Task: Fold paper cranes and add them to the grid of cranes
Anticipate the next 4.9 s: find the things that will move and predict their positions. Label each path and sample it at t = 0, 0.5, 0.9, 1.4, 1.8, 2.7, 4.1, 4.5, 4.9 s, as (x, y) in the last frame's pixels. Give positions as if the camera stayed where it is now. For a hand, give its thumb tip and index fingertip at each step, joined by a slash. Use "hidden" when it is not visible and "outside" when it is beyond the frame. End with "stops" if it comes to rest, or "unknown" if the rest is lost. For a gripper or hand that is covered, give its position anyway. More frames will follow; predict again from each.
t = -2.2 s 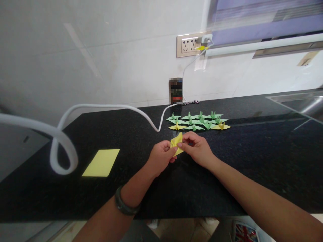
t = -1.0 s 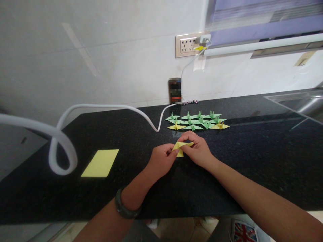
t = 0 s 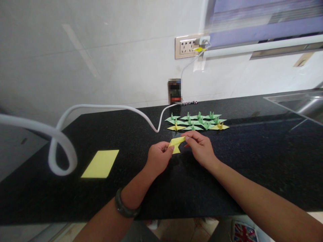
partly folded yellow paper crane: (176, 144) (177, 144) (178, 149) (178, 148) (177, 150) (178, 154) (178, 157) (179, 153) (175, 148)
left hand: (174, 147)/(174, 150) (176, 146)/(175, 139) (174, 144)/(176, 144) (174, 144)/(178, 144) (175, 145)/(175, 146) (177, 148)/(176, 149) (179, 151)/(177, 154) (178, 150)/(178, 149) (173, 145)/(172, 142)
right hand: (187, 137)/(182, 137) (180, 144)/(179, 144) (181, 143)/(178, 145) (181, 142)/(175, 141) (180, 144)/(173, 142) (178, 145)/(178, 147) (183, 138)/(177, 147) (182, 139)/(182, 147) (178, 146)/(177, 146)

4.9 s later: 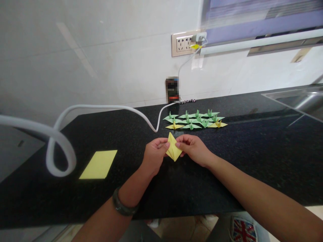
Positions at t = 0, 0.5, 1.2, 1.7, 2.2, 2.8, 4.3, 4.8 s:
left hand: (171, 144)/(170, 141) (173, 146)/(171, 141) (168, 140)/(166, 141) (172, 144)/(175, 145) (177, 149)/(178, 144) (177, 148)/(177, 144) (169, 139)/(176, 142) (170, 143)/(172, 142)
right hand: (176, 145)/(175, 145) (176, 145)/(175, 145) (178, 142)/(178, 141) (180, 142)/(176, 136) (180, 141)/(178, 134) (177, 147)/(172, 146) (177, 148)/(173, 130) (178, 146)/(176, 131)

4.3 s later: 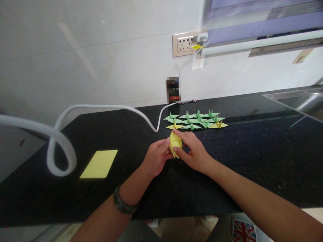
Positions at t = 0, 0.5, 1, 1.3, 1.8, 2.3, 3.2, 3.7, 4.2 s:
partly folded yellow paper crane: (175, 143) (172, 143) (177, 144) (178, 146) (173, 142) (173, 145) (171, 146) stops
left hand: (169, 139)/(177, 142) (171, 143)/(172, 142) (175, 146)/(177, 139) (174, 146)/(177, 139) (172, 143)/(175, 141) (173, 145)/(176, 145) (173, 145)/(173, 145) (173, 147)/(174, 149) (173, 143)/(175, 147)
right hand: (177, 149)/(173, 131) (178, 146)/(177, 131) (179, 141)/(180, 147) (180, 142)/(181, 147) (184, 135)/(181, 141) (179, 140)/(177, 142) (178, 143)/(177, 145) (176, 150)/(180, 155) (176, 150)/(177, 154)

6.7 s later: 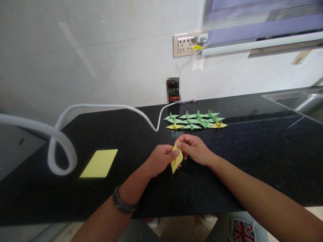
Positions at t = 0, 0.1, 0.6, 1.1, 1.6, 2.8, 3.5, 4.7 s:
partly folded yellow paper crane: (177, 157) (177, 157) (177, 157) (177, 152) (168, 143) (177, 144) (176, 144) (174, 146)
left hand: (181, 151)/(183, 157) (181, 151)/(183, 158) (180, 152)/(180, 157) (179, 150)/(179, 153) (172, 142)/(171, 138) (176, 147)/(177, 137) (175, 146)/(176, 136) (174, 146)/(176, 142)
right hand: (178, 144)/(176, 146) (178, 143)/(176, 146) (176, 147)/(178, 150) (178, 143)/(176, 146) (177, 143)/(179, 147) (181, 143)/(178, 140) (182, 142)/(177, 139) (179, 143)/(178, 144)

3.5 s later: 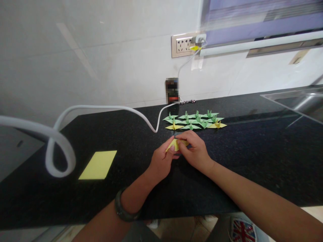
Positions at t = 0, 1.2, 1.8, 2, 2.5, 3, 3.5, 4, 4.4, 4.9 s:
left hand: (174, 147)/(175, 137) (173, 147)/(176, 142) (174, 148)/(177, 144) (173, 147)/(176, 144) (170, 144)/(173, 143) (166, 140)/(168, 136) (170, 143)/(169, 141) (170, 143)/(169, 142) (172, 144)/(169, 146) (174, 146)/(170, 148)
right hand: (181, 142)/(176, 140) (178, 144)/(177, 145) (178, 144)/(177, 146) (178, 145)/(177, 147) (180, 148)/(180, 151) (175, 150)/(177, 148) (177, 142)/(177, 144) (176, 143)/(174, 143) (176, 143)/(175, 143) (176, 144)/(176, 146)

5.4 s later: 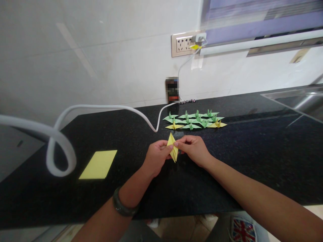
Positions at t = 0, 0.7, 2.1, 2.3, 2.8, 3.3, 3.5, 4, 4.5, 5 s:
partly folded yellow paper crane: (173, 147) (172, 150) (173, 155) (174, 155) (174, 151) (174, 151) (174, 151) (174, 153) (171, 145) (170, 149)
left hand: (174, 145)/(175, 145) (173, 148)/(175, 148) (176, 152)/(178, 154) (179, 152)/(179, 153) (179, 151)/(179, 152) (178, 150)/(178, 151) (178, 150)/(178, 151) (180, 151)/(179, 153) (171, 147)/(169, 140) (171, 147)/(168, 136)
right hand: (176, 144)/(176, 146) (176, 145)/(173, 145) (177, 150)/(174, 146) (178, 148)/(175, 145) (177, 148)/(176, 146) (177, 144)/(178, 147) (181, 138)/(180, 140) (177, 142)/(179, 148) (177, 143)/(179, 145) (175, 149)/(176, 151)

